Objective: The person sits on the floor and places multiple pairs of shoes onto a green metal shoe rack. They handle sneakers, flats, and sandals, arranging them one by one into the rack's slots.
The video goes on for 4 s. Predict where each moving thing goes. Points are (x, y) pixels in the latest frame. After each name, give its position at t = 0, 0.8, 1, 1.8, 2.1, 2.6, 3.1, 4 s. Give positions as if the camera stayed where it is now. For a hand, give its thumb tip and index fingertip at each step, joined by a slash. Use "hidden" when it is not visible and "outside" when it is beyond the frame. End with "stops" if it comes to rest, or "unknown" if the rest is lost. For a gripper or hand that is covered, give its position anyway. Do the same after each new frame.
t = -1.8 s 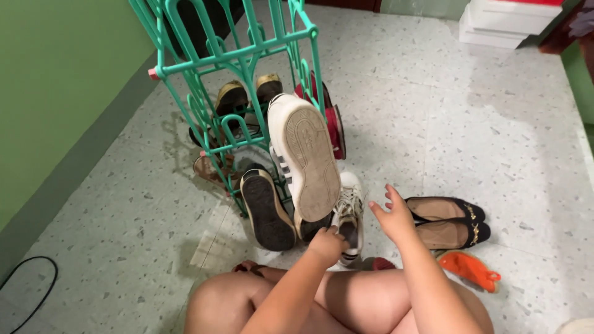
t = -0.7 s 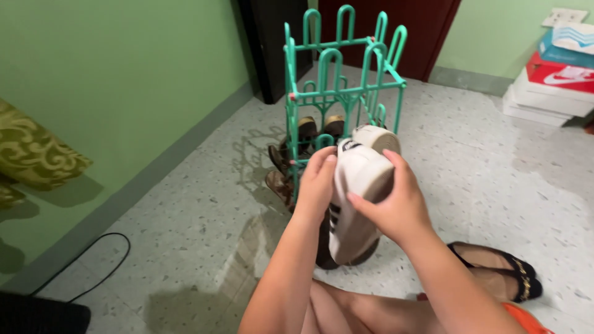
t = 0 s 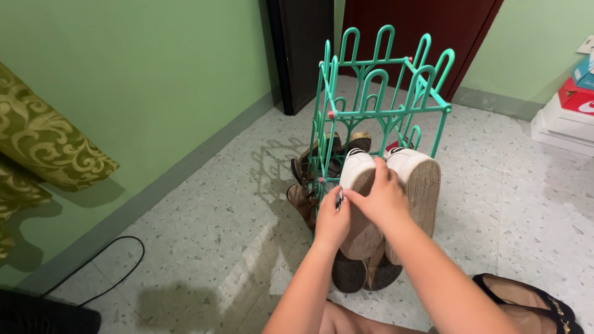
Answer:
green shoe rack: (376, 125) (377, 136) (381, 137) (383, 124) (382, 128) (387, 131) (394, 133) (392, 139)
white sneaker with black stripes: (360, 204) (379, 186) (365, 182) (370, 161) stops
left hand: (346, 199)/(339, 186) (370, 202)/(328, 172) (358, 195)/(318, 163) (408, 201)/(367, 168) (394, 210)/(361, 167) (363, 215)/(335, 172) (374, 248)/(331, 228) (369, 209)/(370, 190)
right hand: (348, 194)/(381, 156) (430, 156)/(423, 154) (429, 166)/(425, 161) (413, 175)/(410, 170) (407, 176)/(408, 185) (387, 191)/(387, 197) (401, 216)/(403, 216) (456, 146)/(456, 146)

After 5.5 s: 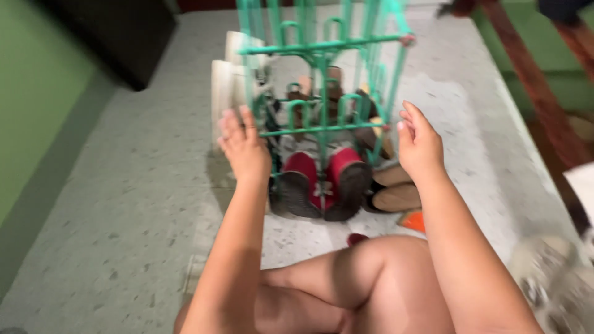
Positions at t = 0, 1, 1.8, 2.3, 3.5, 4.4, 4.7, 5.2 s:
cream canvas sneaker: (536, 266) (536, 266) (527, 270) (445, 211) (417, 173) (339, 137) (349, 133) (346, 141)
cream canvas sneaker: (574, 299) (574, 299) (563, 303) (469, 229) (442, 198) stops
left hand: (259, 138)/(243, 107) (496, 269)/(513, 257) (508, 287)/(519, 273) (457, 254)/(456, 243) (426, 176)/(401, 164) (336, 132)/(320, 114) (371, 165)/(364, 149) (394, 219)/(395, 205)
right hand: (402, 125)/(406, 106) (534, 261)/(533, 252) (487, 302)/(505, 301) (428, 248)/(430, 244) (410, 208)/(440, 164) (329, 133)/(366, 86) (373, 158)/(399, 117) (420, 208)/(423, 203)

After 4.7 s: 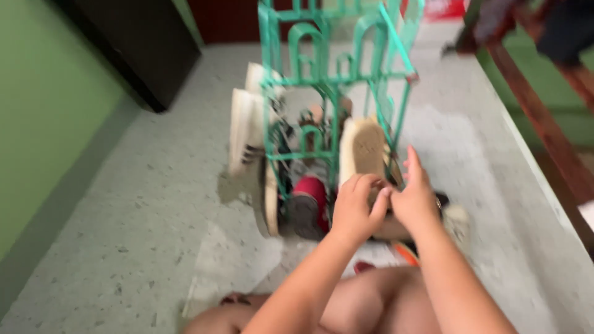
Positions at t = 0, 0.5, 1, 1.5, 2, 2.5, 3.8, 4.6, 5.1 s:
green shoe rack: (329, 97) (329, 97) (329, 97) (329, 97) (329, 97) (329, 97) (288, 103) (299, 103) (306, 105)
cream canvas sneaker: (364, 162) (244, 131) stops
cream canvas sneaker: (457, 227) (457, 227) (454, 241) (444, 240) (399, 200) (308, 163) (245, 157) (243, 98) (243, 98)
left hand: (385, 194)/(378, 178) (408, 250)/(409, 235) (412, 258)/(413, 246) (449, 264)/(451, 223) (418, 222)/(389, 180) (310, 142)/(291, 119) (232, 129)/(219, 114) (307, 180)/(291, 153) (263, 164)/(242, 139)
right hand: (387, 187)/(413, 149) (435, 240)/(438, 234) (443, 272)/(438, 257) (452, 233)/(448, 218) (413, 225)/(410, 182) (311, 152)/(318, 119) (321, 175)/(333, 153) (370, 86)/(370, 86) (370, 116)/(377, 117)

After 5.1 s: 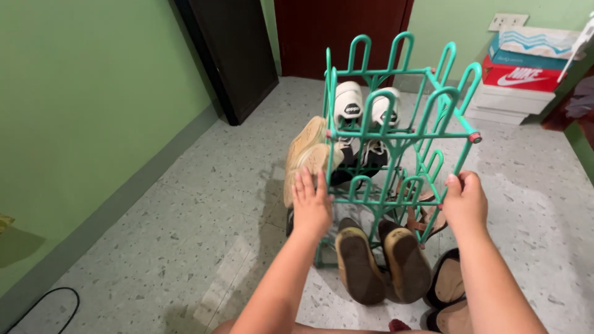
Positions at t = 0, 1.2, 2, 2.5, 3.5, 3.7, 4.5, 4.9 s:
black flat with gold chain: (446, 277) (461, 282) (485, 277) (408, 273) (403, 212) stops
black flat with gold chain: (449, 318) (480, 324) outside (452, 298) (390, 244) (394, 235) (458, 229) (458, 229)
left hand: (331, 197)/(319, 170) (434, 308)/(450, 293) (467, 328)/(486, 281) (421, 297)/(412, 249) (376, 268)/(376, 229) (375, 243)/(373, 235) (333, 204)/(319, 184) (336, 206)/(319, 181)
right hand: (450, 177)/(456, 178) (441, 328)/(439, 303) (490, 317)/(504, 301) (430, 311)/(414, 255) (387, 257)/(378, 221) (390, 238)/(397, 204) (429, 207)/(443, 199) (441, 187)/(445, 192)

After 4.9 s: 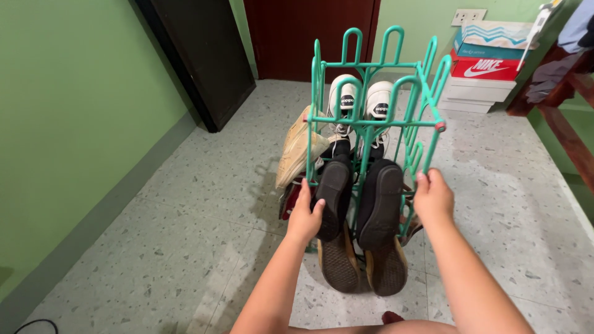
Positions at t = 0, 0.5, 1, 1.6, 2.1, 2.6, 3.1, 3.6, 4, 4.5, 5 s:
green shoe rack: (368, 139) (430, 142) (437, 147) (427, 147) stops
left hand: (322, 201)/(303, 178) (370, 199)/(351, 174) (379, 202)/(358, 177) (391, 233)/(368, 202) (382, 258)/(359, 217) (396, 318)/(366, 259) outside/(402, 276) outside/(586, 284) (565, 313)/(523, 262) (546, 297)/(516, 263) (488, 329)/(468, 308)
right hand: (420, 174)/(425, 178) (486, 183)/(486, 184) (492, 188)/(495, 191) (465, 224)/(472, 211) (455, 239)/(461, 220) (502, 296)/(505, 266) outside outside outside (520, 306)/(518, 291) outside/(486, 326)

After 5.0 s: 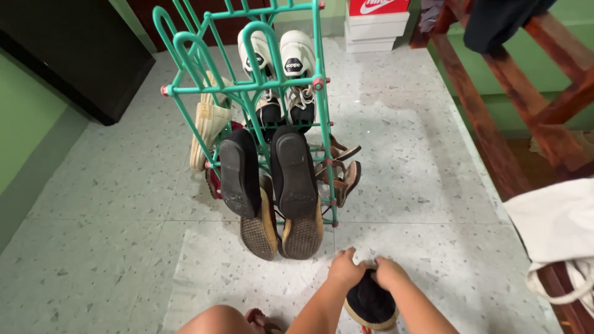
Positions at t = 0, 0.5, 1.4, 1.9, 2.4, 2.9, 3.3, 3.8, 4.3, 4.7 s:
green shoe rack: (255, 107) (255, 107) (256, 80) (253, 82) (246, 79) (240, 72) (246, 65) (258, 74) (250, 65) (243, 74)
orange and black cleaning mitt: (371, 300) (356, 233) (300, 138) (294, 137) (332, 81) (307, 73) (305, 84) (332, 106) outside outside
left hand: (365, 263)/(353, 247) (355, 227)/(348, 211) (236, 86)/(224, 63) (248, 90)/(231, 75) (246, 80)/(223, 71) (234, 78)/(213, 65) (234, 96)/(208, 49) (239, 105)/(226, 53) (239, 103)/(220, 56) (235, 107)/(213, 66)
right hand: (375, 274)/(376, 257) (364, 223)/(362, 222) (320, 136)/(319, 114) (311, 135)/(309, 125) (343, 88)/(331, 87) (320, 81)/(310, 74) (333, 95)/(339, 88) (372, 101)/(389, 94) (281, 37)/(270, 17) (280, 73)/(271, 59)

